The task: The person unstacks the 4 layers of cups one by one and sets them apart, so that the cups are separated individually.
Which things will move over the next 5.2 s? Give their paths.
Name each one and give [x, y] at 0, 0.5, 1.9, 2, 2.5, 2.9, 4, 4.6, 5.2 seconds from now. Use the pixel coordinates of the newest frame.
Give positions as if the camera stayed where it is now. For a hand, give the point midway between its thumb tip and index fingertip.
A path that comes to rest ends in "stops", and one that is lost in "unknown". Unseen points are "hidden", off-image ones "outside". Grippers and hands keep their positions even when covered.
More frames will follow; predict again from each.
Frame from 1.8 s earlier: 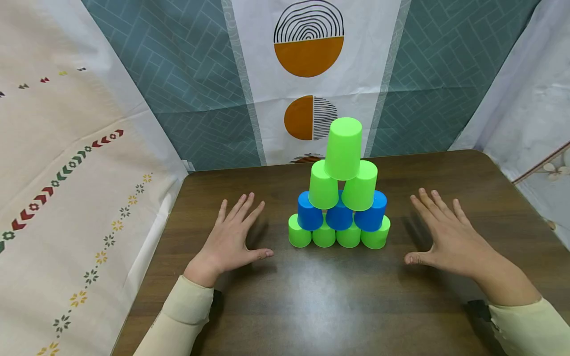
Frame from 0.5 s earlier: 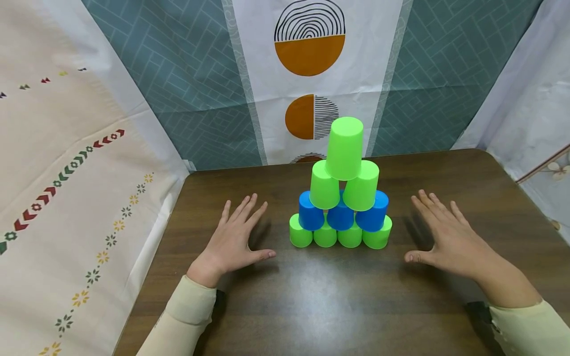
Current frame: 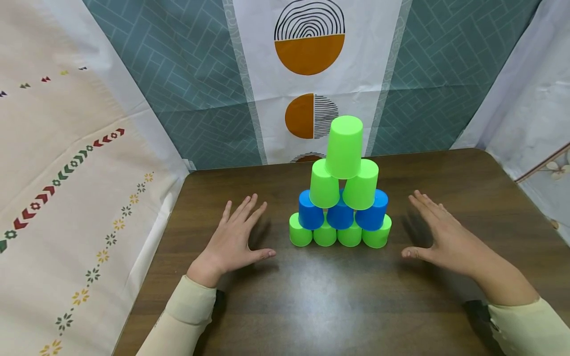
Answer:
green plastic cup: [344, 147] [344, 147] [344, 147] [344, 147] [329, 140] [270, 135] [232, 194] [231, 199] [230, 198]
right hand: [404, 226] [388, 227] [377, 229] stops

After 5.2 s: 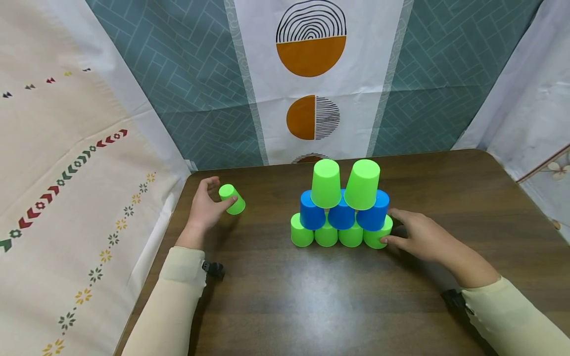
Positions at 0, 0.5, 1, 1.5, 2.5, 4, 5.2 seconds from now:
green plastic cup: [326, 184] [326, 184] [326, 184] [326, 184] [306, 179] [220, 216] [217, 219]
left hand: [223, 188] [240, 174] [281, 172] [316, 178] [300, 175] [214, 213] [211, 213]

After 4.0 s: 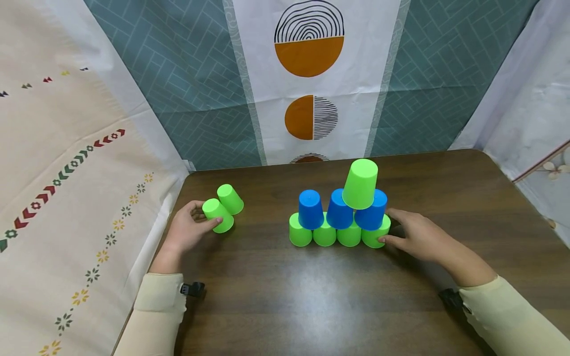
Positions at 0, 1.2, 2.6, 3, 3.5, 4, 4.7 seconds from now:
blue plastic cup: [311, 210] [311, 210] [311, 210] [311, 210] [311, 210] [310, 210] [297, 205]
left hand: [212, 213] [209, 213] [248, 189] [274, 193] [300, 199] [308, 202] [293, 199]

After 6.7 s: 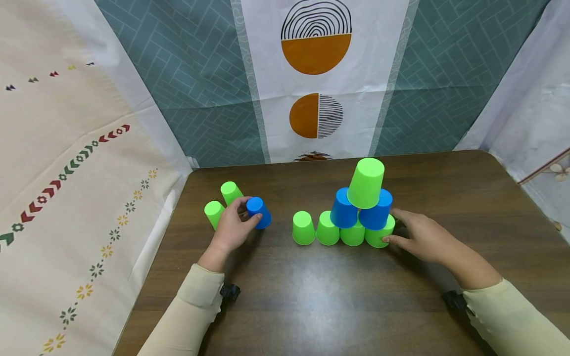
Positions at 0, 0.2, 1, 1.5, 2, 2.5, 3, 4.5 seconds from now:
green plastic cup: [366, 183] [366, 183] [366, 183] [366, 183] [366, 183] [366, 183] [366, 182] [251, 202]
left hand: [254, 208] [253, 207] [265, 185] [301, 176] [334, 176] [357, 176] [365, 179] [248, 202]

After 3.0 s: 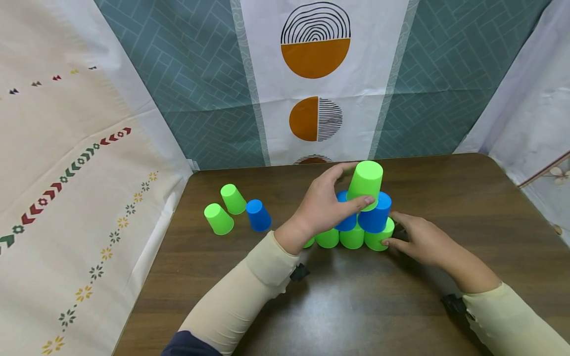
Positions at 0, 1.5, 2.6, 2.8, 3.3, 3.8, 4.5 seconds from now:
green plastic cup: [365, 185] [250, 205] [207, 237] [204, 237] stops
left hand: [364, 182] [247, 205] [202, 237] [199, 236] [199, 236] [198, 216] [247, 197]

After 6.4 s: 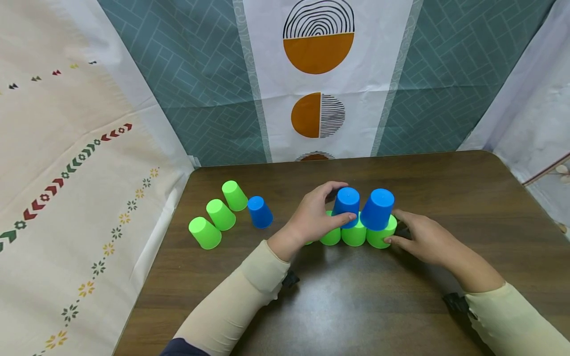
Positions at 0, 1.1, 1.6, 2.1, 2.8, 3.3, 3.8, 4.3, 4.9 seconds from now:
blue plastic cup: [346, 208] [326, 199] [298, 197] [268, 205] [249, 229] [247, 238] [245, 243] stops
left hand: [348, 201] [326, 193] [297, 191] [265, 200] [246, 223] [243, 234] [242, 238] stops

